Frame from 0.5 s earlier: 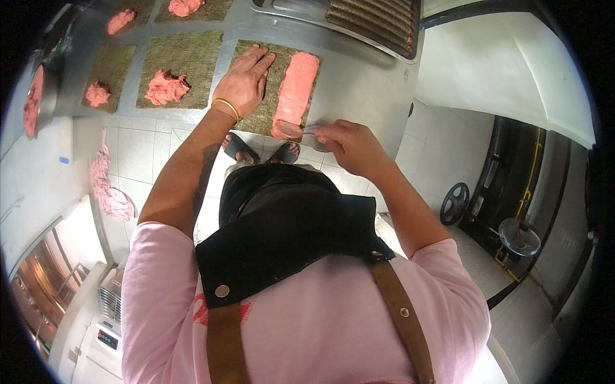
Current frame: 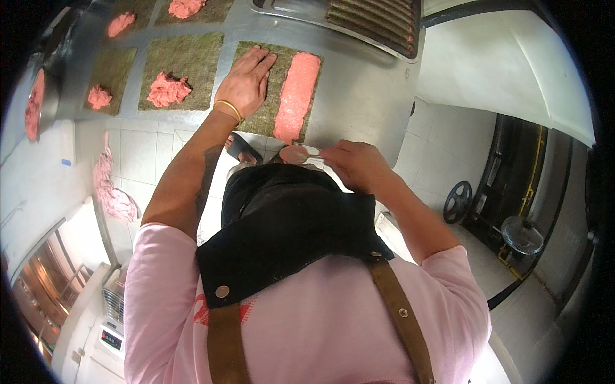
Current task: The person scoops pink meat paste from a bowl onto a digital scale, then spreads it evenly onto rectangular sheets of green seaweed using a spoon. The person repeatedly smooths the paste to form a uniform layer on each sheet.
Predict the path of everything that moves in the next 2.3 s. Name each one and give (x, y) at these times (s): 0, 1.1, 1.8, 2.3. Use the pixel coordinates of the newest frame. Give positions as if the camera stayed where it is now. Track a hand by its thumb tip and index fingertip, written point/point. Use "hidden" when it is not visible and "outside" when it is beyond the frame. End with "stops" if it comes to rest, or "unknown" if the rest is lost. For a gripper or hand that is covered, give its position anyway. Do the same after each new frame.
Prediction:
metal spoon: (304, 155) (310, 140) (308, 103) (304, 73)
right hand: (332, 161)/(322, 153) (337, 164)/(329, 151) (337, 119)/(328, 111) (334, 79)/(325, 72)

